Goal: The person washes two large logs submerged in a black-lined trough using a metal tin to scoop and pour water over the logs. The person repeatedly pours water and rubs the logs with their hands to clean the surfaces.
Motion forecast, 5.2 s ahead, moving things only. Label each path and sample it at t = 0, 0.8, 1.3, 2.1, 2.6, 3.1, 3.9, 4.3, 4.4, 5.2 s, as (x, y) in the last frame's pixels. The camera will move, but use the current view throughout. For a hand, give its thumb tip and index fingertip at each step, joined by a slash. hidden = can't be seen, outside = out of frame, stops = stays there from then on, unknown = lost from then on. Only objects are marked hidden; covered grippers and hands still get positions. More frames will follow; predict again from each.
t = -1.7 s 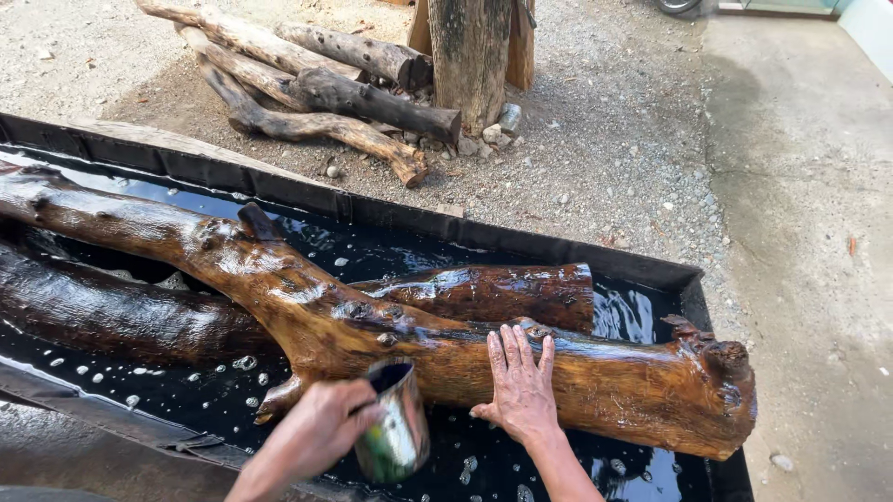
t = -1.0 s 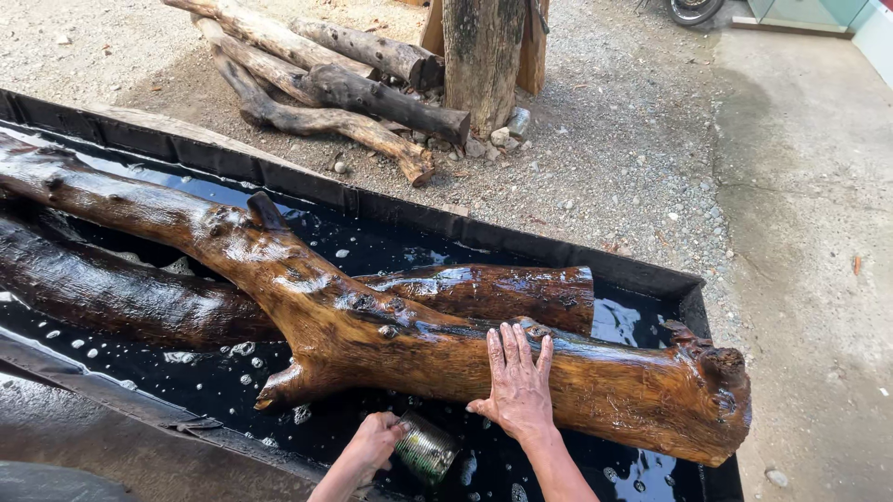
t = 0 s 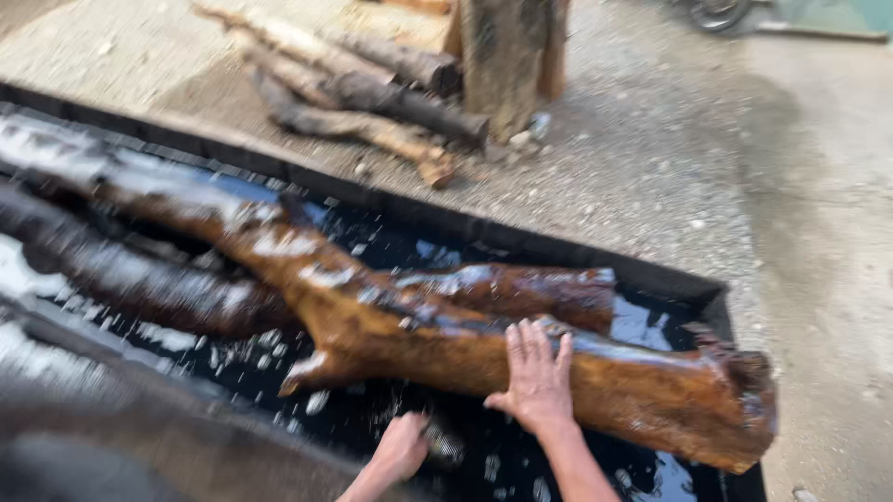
metal tin can: (441, 442) (366, 411) (338, 412) (342, 386) (310, 349) (292, 358) (256, 339) (263, 349) (278, 366) (290, 393)
left hand: (429, 438)/(429, 434) (360, 424)/(357, 424) (331, 416)/(332, 412) (341, 377)/(340, 372) (316, 337)/(320, 335) (292, 350)/(294, 349) (237, 322)/(248, 321) (233, 338)/(247, 337) (251, 352)/(263, 353) (280, 380)/(275, 381)
right hand: (486, 407)/(515, 328) (516, 412)/(537, 336) (526, 419)/(548, 344) (467, 405)/(502, 339) (382, 368)/(404, 297) (360, 323)/(393, 284) stops

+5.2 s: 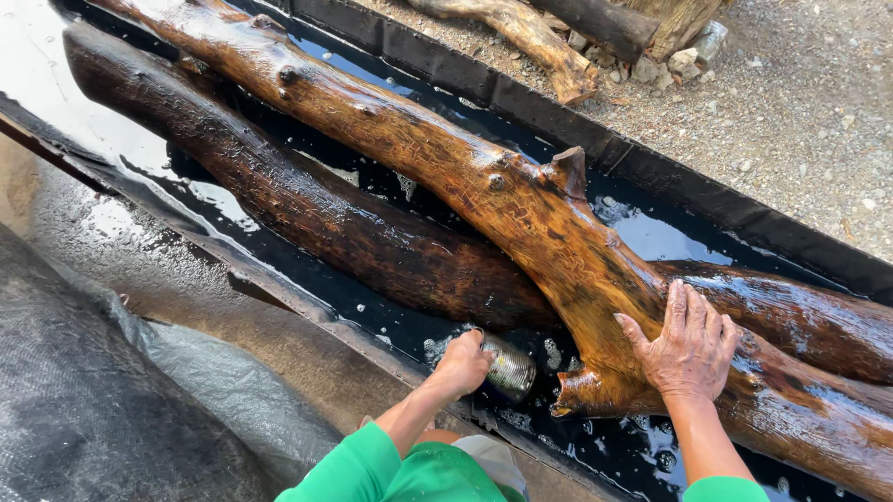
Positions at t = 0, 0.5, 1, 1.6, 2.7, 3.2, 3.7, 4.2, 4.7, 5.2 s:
metal tin can: (507, 368) (502, 334) (449, 275) (507, 365) (495, 265) (527, 260) (537, 272) (489, 215) (537, 230) (473, 351)
left hand: (495, 352)/(484, 349) (494, 319)/(495, 316) (417, 256)/(429, 253) (480, 337)/(489, 338) (510, 267)/(496, 264) (555, 263)/(542, 261) (565, 280)/(552, 277) (541, 260)/(532, 246) (583, 283)/(580, 266) (495, 336)/(487, 330)
right hand: (622, 319)/(678, 283) (622, 318)/(677, 284) (620, 317)/(675, 282) (617, 319)/(675, 282) (611, 322)/(670, 287) (607, 324)/(668, 288) (605, 325)/(668, 289) (603, 325)/(664, 290) (605, 325)/(667, 290) (623, 320)/(662, 290)

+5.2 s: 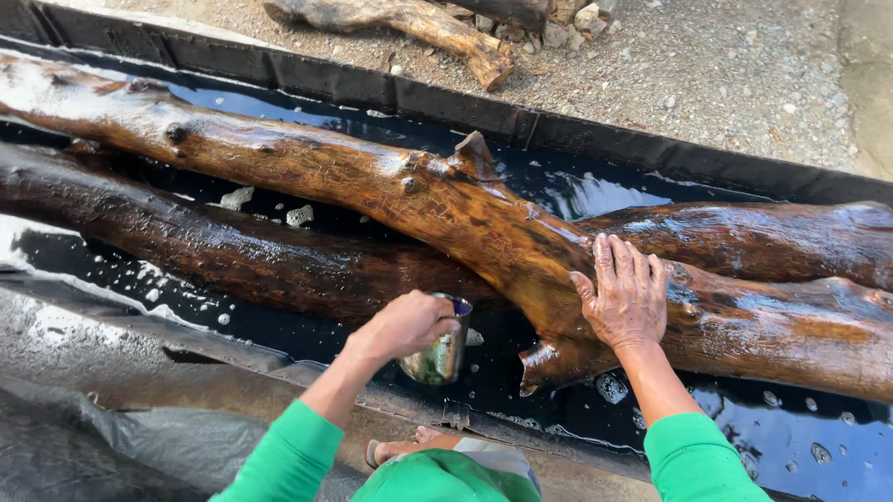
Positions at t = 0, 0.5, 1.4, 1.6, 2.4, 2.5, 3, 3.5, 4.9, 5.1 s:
metal tin can: (437, 344) (464, 359) (476, 364) (476, 364) (476, 364) (476, 364) (476, 364) (479, 370) (480, 358) (473, 354)
left hand: (457, 324)/(449, 320) (465, 336)/(455, 345) (499, 239)/(483, 229) (507, 236)/(486, 221) (499, 237)/(482, 223) (498, 236)/(483, 222) (483, 389)/(468, 366) (458, 359)/(448, 367) (479, 370)/(468, 369) (473, 378)/(470, 378)

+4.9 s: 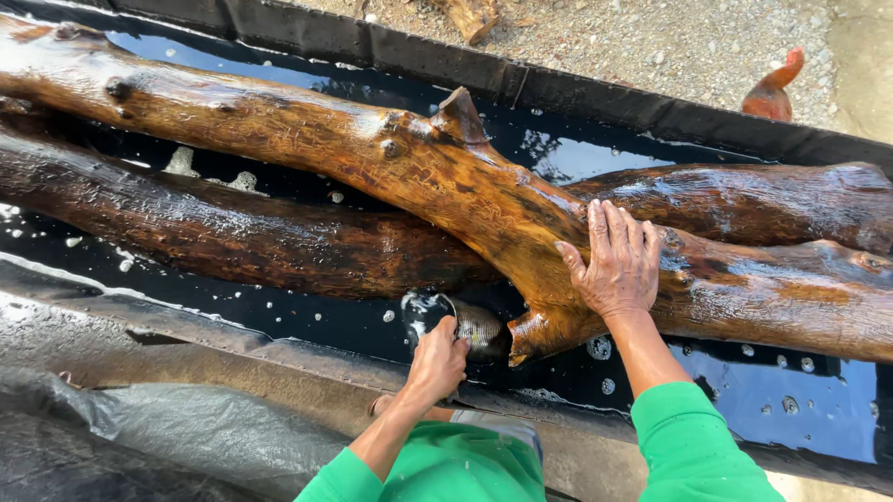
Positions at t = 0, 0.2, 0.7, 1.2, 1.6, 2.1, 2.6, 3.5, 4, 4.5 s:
metal tin can: (467, 328) (460, 324) (492, 341) (516, 349) (515, 355) (513, 362) (508, 334) (310, 199) (370, 317) (451, 351)
left hand: (466, 338)/(455, 338) (461, 347)/(457, 348) (477, 373)/(480, 367) (504, 376)/(496, 372) (492, 384)/(492, 374) (498, 377)/(495, 368) (517, 311)/(515, 311) (339, 166)/(336, 166) (384, 315)/(386, 307) (466, 349)/(467, 350)

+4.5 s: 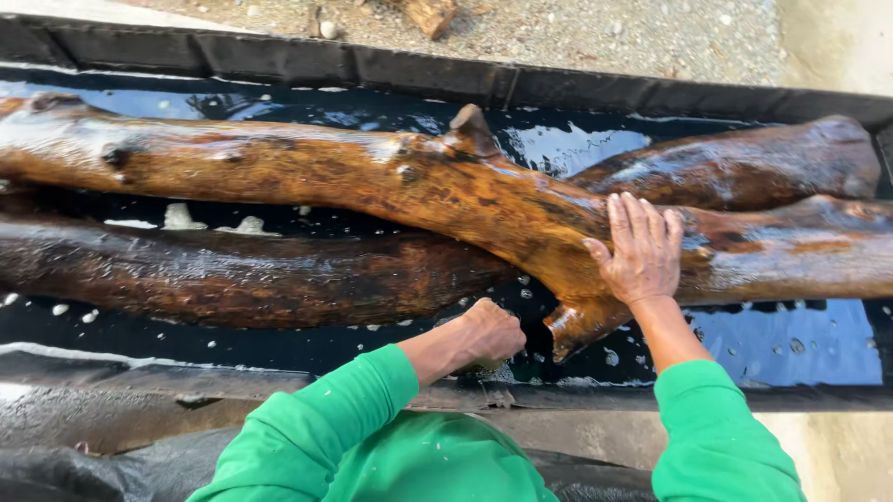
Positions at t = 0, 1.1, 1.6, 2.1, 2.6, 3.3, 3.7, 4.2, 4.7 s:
metal tin can: (488, 357) (481, 324) (468, 319) (462, 223) (392, 295) (435, 259) (434, 232) (363, 312) (375, 313)
left hand: (499, 351)/(499, 351) (516, 346)/(519, 349) (459, 334)/(459, 324) (470, 209)/(452, 207) (398, 277)/(384, 277) (453, 233)/(447, 232) (464, 210)/(456, 205) (392, 289)/(389, 280) (401, 284)/(404, 273)

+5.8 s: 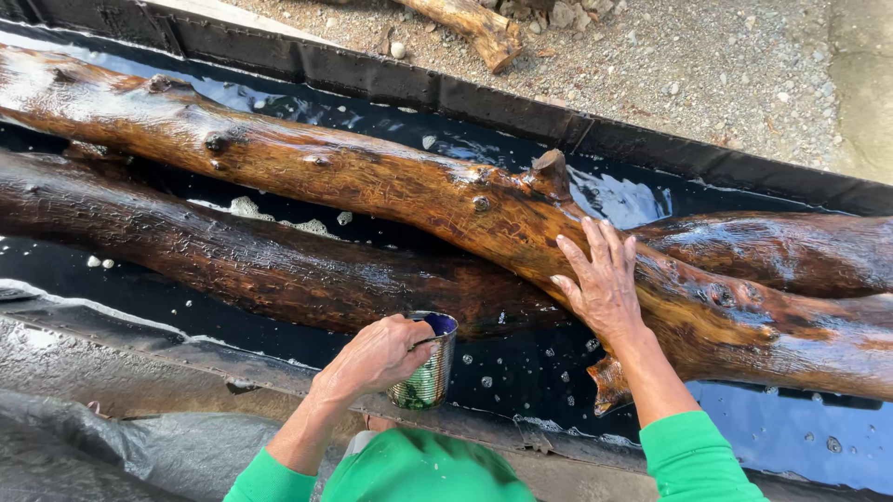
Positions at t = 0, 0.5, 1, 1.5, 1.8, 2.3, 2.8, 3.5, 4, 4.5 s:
metal tin can: (424, 363) (434, 363) (489, 375) (519, 386) (539, 384) (551, 376) (554, 384) (535, 360) (507, 290) (502, 274)
left hand: (432, 350)/(420, 347) (442, 352)/(429, 351) (497, 361)/(489, 361) (529, 365)/(523, 360) (555, 357)/(545, 354) (549, 347)/(542, 352) (576, 360)/(563, 358) (536, 377)/(536, 372) (531, 276)/(525, 276) (531, 255)/(521, 252)
right hand: (555, 280)/(559, 236) (553, 282)/(564, 236) (552, 281)/(561, 236) (551, 280)/(561, 229) (552, 280)/(564, 235) (550, 279)/(570, 223) (551, 279)/(566, 222) (550, 279)/(562, 219) (552, 271)/(571, 208) (549, 272)/(572, 210)

